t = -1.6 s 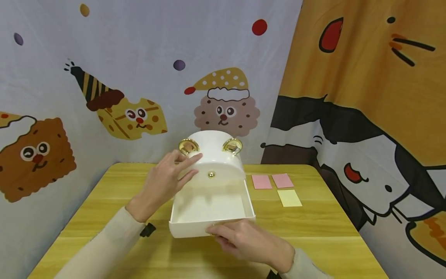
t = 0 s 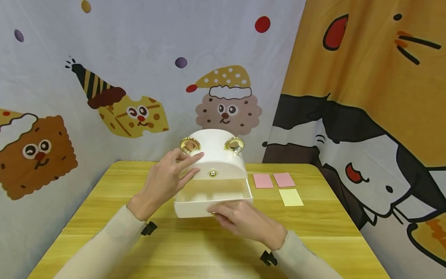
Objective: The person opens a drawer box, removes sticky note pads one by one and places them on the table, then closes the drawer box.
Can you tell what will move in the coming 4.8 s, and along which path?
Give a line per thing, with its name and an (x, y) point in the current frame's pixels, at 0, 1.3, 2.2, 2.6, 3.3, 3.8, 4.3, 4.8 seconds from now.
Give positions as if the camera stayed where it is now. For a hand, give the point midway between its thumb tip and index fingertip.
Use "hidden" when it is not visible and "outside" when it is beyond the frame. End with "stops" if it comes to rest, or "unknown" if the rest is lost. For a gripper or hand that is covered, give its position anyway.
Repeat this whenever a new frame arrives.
white rectangular drawer with gold knob: (213, 203) (212, 192) (212, 189) stops
right hand: (214, 216) (211, 200) (211, 194) (211, 193) (212, 193) (212, 195) (212, 202) (213, 206)

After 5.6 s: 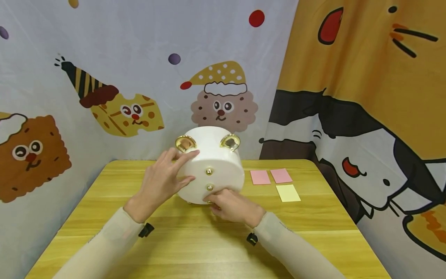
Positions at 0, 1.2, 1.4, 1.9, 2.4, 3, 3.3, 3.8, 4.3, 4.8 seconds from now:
white round-bottomed drawer with gold knob: (208, 199) (208, 200) (207, 200) (208, 203) (208, 206) (208, 209) (208, 211) (208, 213) (208, 216) (208, 218)
right hand: (208, 207) (212, 208) (213, 209) (213, 212) (212, 216) (214, 222) (214, 222) (215, 225) (214, 228) (215, 231)

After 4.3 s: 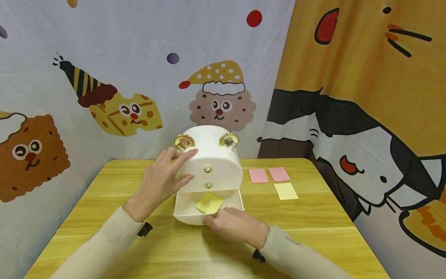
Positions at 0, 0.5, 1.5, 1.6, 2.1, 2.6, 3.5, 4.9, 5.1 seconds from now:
white round-bottomed drawer with gold knob: (207, 214) (207, 216) (207, 218) (207, 218) (207, 219) (207, 221) stops
right hand: (213, 226) (214, 229) (213, 232) (214, 233) (213, 234) (214, 236) (211, 246) (207, 247) (205, 244)

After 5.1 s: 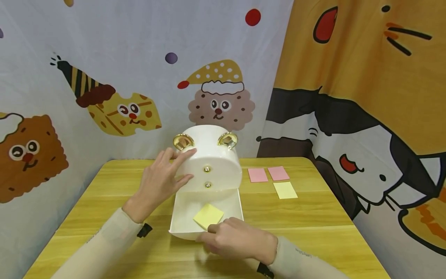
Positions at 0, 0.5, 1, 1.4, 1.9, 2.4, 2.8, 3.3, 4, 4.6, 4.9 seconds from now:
right hand: (204, 244) (204, 238) (202, 231) (202, 223) (200, 219) (203, 217) (204, 217) (205, 219) (204, 221) (205, 225) (206, 226)

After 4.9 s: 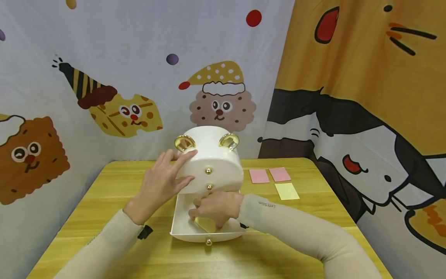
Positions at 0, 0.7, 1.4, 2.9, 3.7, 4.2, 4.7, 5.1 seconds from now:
yellow sticky note pad: (207, 222) (207, 223) (207, 222) (209, 216) (215, 211) (221, 208) (228, 205) (233, 203)
right hand: (207, 227) (207, 226) (207, 225) (205, 219) (211, 213) (216, 210) (223, 207) (228, 205)

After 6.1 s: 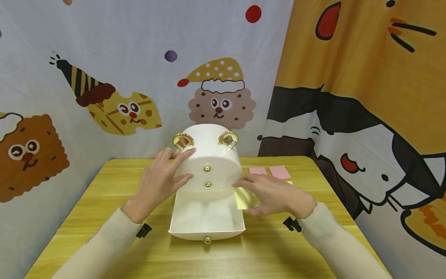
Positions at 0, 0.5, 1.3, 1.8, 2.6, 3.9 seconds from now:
yellow sticky note pad: (246, 198) (251, 196) (260, 191) stops
right hand: (242, 200) (247, 198) (257, 193) (260, 191) stops

